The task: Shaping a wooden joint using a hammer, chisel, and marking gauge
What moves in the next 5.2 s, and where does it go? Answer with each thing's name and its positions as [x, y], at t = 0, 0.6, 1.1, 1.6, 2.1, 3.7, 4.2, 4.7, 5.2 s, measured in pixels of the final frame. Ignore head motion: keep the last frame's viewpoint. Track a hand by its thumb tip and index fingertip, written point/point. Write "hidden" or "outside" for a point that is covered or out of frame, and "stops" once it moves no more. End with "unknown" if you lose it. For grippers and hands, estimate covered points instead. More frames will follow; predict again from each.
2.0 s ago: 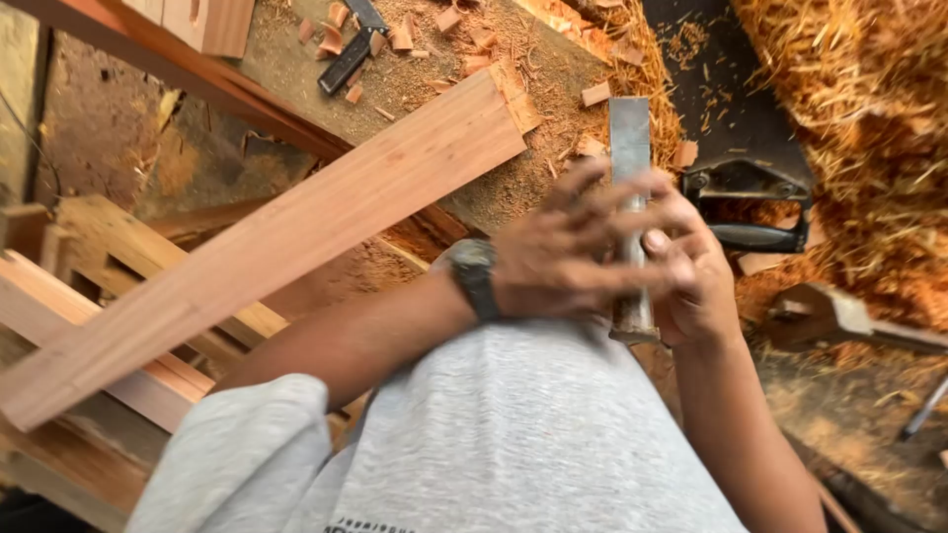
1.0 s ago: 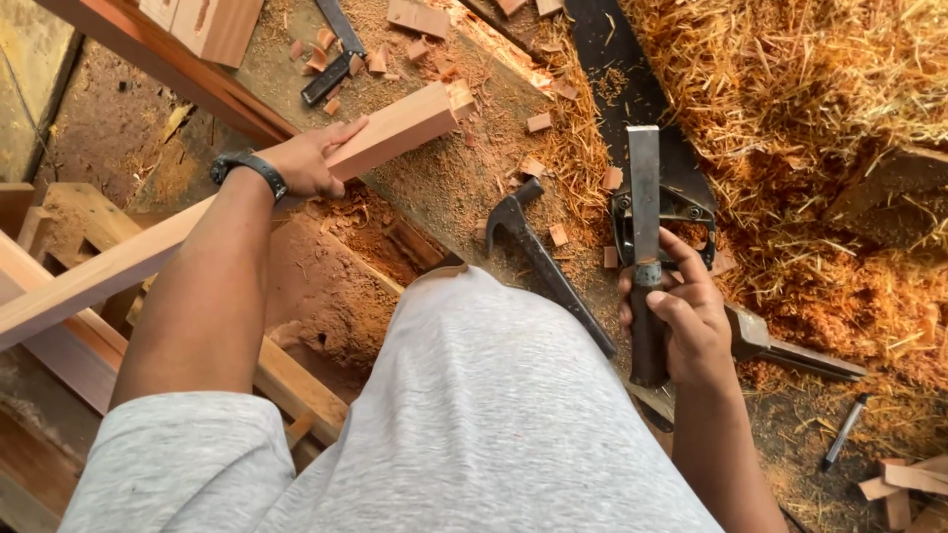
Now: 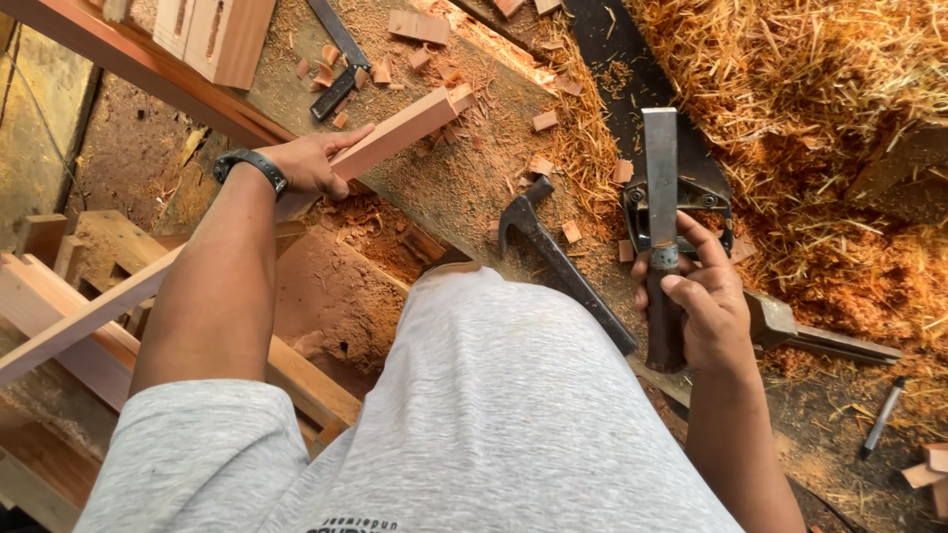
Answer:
long wooden plank with tenon: [259, 222] [249, 240] [246, 229] stops
wide chisel with wooden handle: [662, 241] [610, 218] [550, 185] outside [419, 15] [394, 36] [404, 53] [414, 69] [421, 67]
dark claw hammer: [564, 269] [564, 269] [564, 269] [558, 272] [610, 195] [543, 117] [499, 151] [520, 144] [508, 155]
left hand: [344, 192]/[372, 123] [379, 226]/[384, 146] [439, 201]/[442, 145] outside [473, 3]/[443, 34] [451, 12]/[433, 40] [408, 82]/[450, 97] [492, 72]/[469, 96] [507, 101]/[480, 123]
right hand: [667, 283]/[673, 214] [610, 259]/[624, 194] [553, 208]/[579, 145] [544, 273]/[562, 237] [582, 212]/[587, 145] [535, 138]/[531, 41] [518, 185]/[491, 109] [531, 185]/[518, 97] [539, 189]/[523, 111]

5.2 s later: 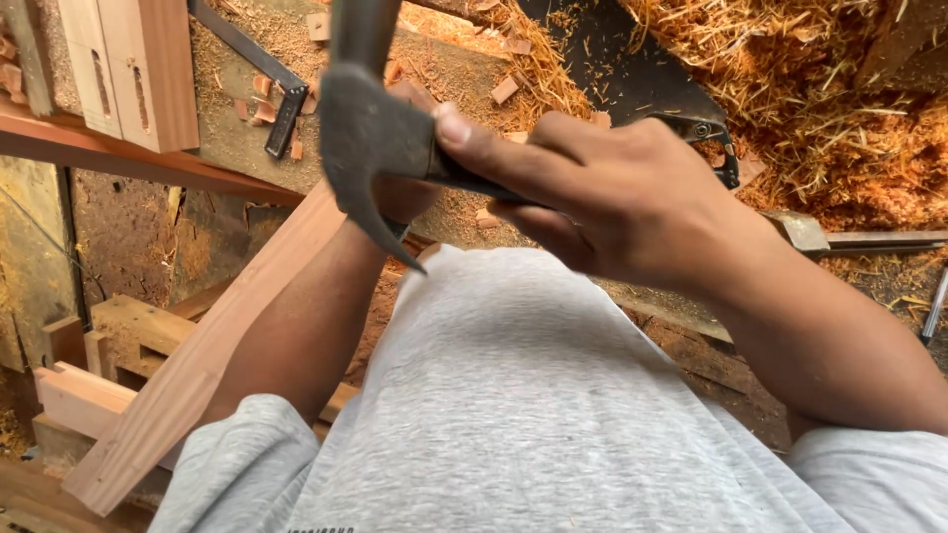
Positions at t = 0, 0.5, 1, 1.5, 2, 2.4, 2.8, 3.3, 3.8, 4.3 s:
long wooden plank with tenon: [241, 301] [241, 301] [241, 301] [241, 301] [238, 294] [262, 252] [273, 241] [273, 243] [189, 283] [138, 366]
wide chisel with wooden handle: [344, 100] [349, 104] [355, 110] [553, 120] [580, 142] [585, 134] [585, 118] [570, 125] [408, 62] [307, 60]
dark claw hammer: [467, 166] [487, 173] [574, 252] [565, 242] stops
left hand: [451, 101]/[429, 133] [376, 112]/[400, 120] [418, 118]/[423, 136] [463, 235]/[414, 113] [349, 258]/[359, 163] [332, 233]/[363, 156] [334, 230]/[366, 157] [346, 234]/[371, 168] [223, 286]/[238, 212] [192, 364]/[158, 310]
right hand: [507, 205]/[461, 134] [506, 211]/[467, 137] [547, 251]/[551, 221] [557, 179]/[547, 123] [568, 207]/[571, 169] [582, 199]/[583, 158] [587, 176]/[584, 139] [573, 176]/[570, 144] [406, 193]/[402, 111] [318, 233]/[321, 148]

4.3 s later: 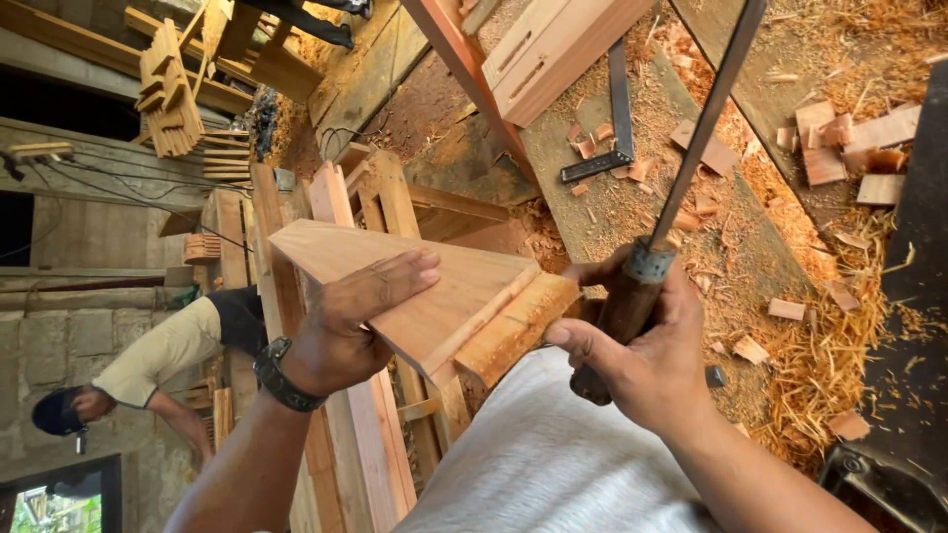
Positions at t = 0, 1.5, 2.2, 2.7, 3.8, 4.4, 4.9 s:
long wooden plank with tenon: [393, 281] [491, 259] [519, 246] [507, 258] [458, 223] [417, 233] [369, 260]
wide chisel with wooden handle: [662, 230] [853, 304] [858, 310] outside outside outside outside
left hand: [418, 319]/[433, 276] [554, 286]/[603, 272] [578, 278]/[624, 267] [569, 282]/[607, 266] [483, 242]/[452, 223] [432, 258]/[406, 233] [405, 271]/[402, 269]
right hand: [552, 330]/[609, 278] [748, 336]/[784, 317] [746, 356]/[780, 338] [812, 417]/[840, 407] outside outside unknown

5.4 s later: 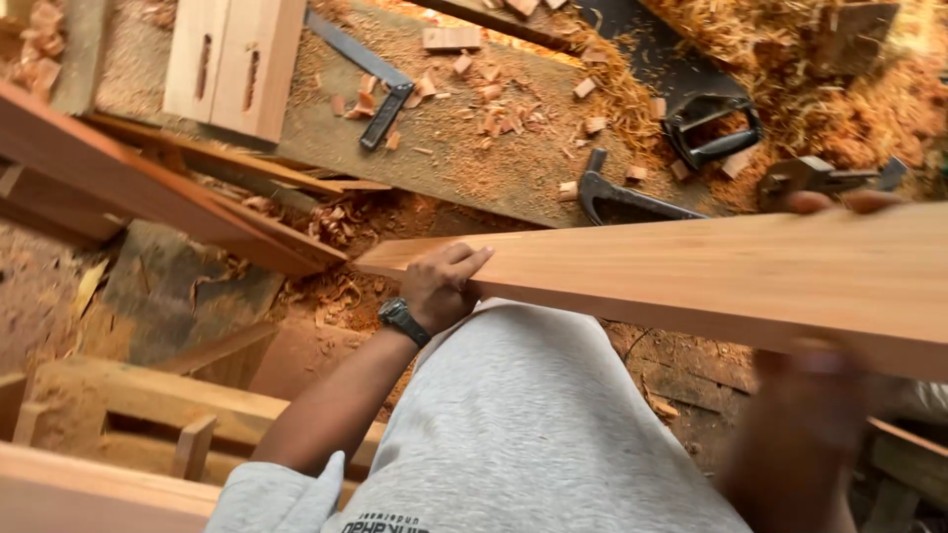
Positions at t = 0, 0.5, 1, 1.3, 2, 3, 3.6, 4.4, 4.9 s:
long wooden plank with tenon: [570, 271] [569, 266] [611, 274] [650, 256] [641, 259] [563, 278] [531, 313] stops
wooden marking gauge: [812, 181] [812, 181] [812, 181] [812, 181] [812, 181] [841, 167] [664, 271] [630, 299] [634, 300]
left hand: [481, 278]/[490, 251] [529, 292]/[532, 245] [569, 304]/[598, 223] [684, 335]/[696, 179] [603, 167]/[628, 172] [545, 246]/[576, 269] [566, 312]/[571, 323] stops
right hand: [918, 373]/outside [578, 346]/[660, 219] [614, 340]/[664, 204] [628, 340]/[655, 207] [806, 188]/[853, 179] [840, 187]/[829, 161] [698, 310]/[645, 254] [634, 343]/[610, 283] [629, 342]/[610, 294]

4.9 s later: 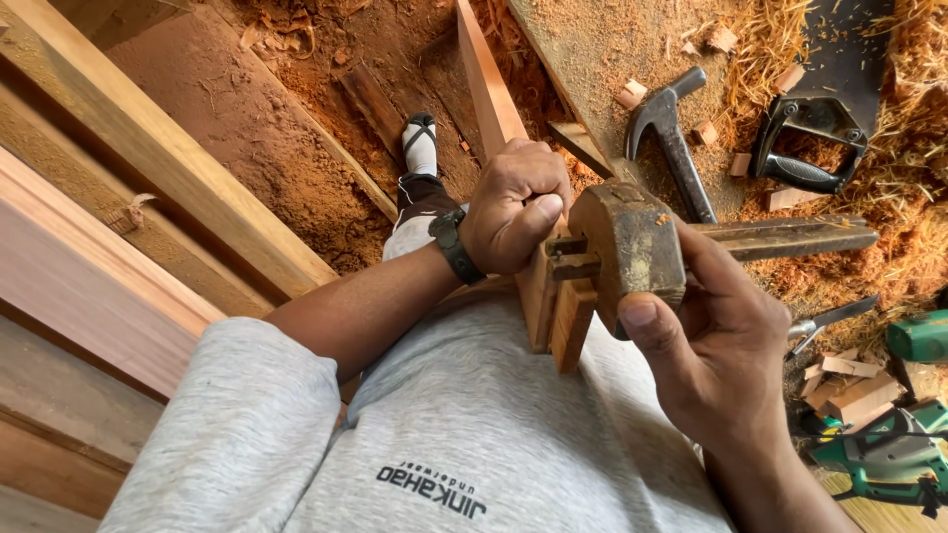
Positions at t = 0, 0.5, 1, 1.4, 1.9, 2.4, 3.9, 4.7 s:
long wooden plank with tenon: [518, 185] [523, 184] [522, 166] [507, 161] [495, 155] [530, 142] [514, 135] [523, 141]
wooden marking gauge: [659, 252] [848, 158] [766, 100] [772, 79] [760, 105] [747, 156] [740, 98] [705, 168]
left hand: [558, 202]/[555, 222] [553, 197]/[560, 219] [553, 188]/[552, 215] [542, 179]/[545, 208] [542, 171]/[546, 196] [561, 171]/[565, 203] [545, 152]/[548, 187] [561, 157]/[562, 193]
right hand: [630, 297]/[634, 225] [752, 232]/[852, 145] [685, 125]/[739, 72] [694, 110]/[746, 63] [781, 154]/[754, 104] [695, 296]/[697, 198] [699, 110]/[732, 76] [650, 277]/[684, 199]

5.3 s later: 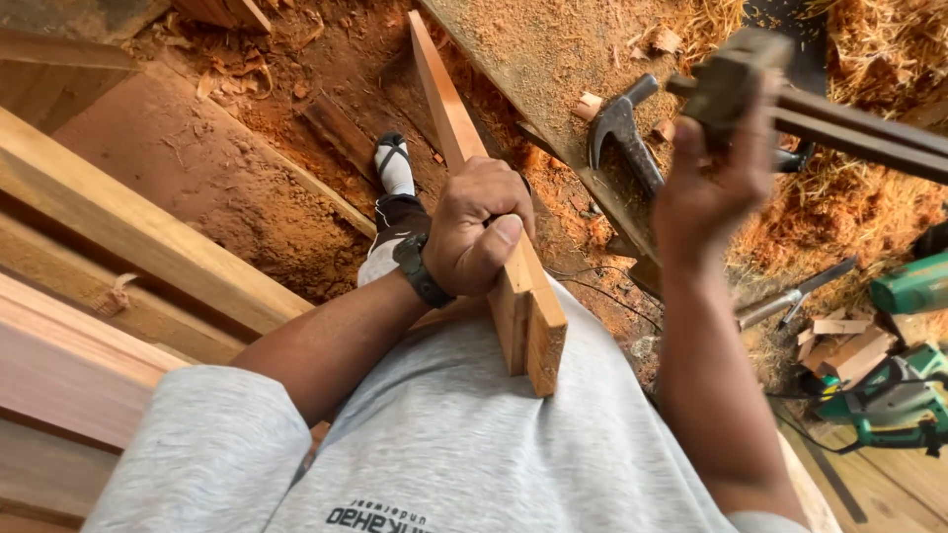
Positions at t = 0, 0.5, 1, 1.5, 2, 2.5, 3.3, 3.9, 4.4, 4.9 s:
long wooden plank with tenon: [484, 204] [472, 197] [477, 200] [485, 196] [483, 194] [481, 188] [474, 190] stops
wooden marking gauge: [763, 101] [668, 110] [677, 181] [637, 271] [631, 275] [777, 94] [674, 120] [640, 250] [628, 275] [626, 279]
left hand: [519, 225]/[527, 245] [509, 217]/[517, 241] [522, 209]/[526, 229] [525, 212]/[529, 237] [520, 216]/[529, 237] [511, 215]/[523, 238] [512, 208]/[520, 232] [516, 202]/[523, 229] [511, 209]/[519, 231] [510, 207]/[520, 232]
right hand: [681, 121]/[748, 79] [610, 136]/[657, 93] [722, 231]/[688, 158] [612, 343]/[643, 240] [609, 350]/[640, 244] [700, 132]/[783, 87] [640, 124]/[680, 97] [656, 319]/[663, 217] [613, 357]/[650, 243] [611, 360]/[645, 250]

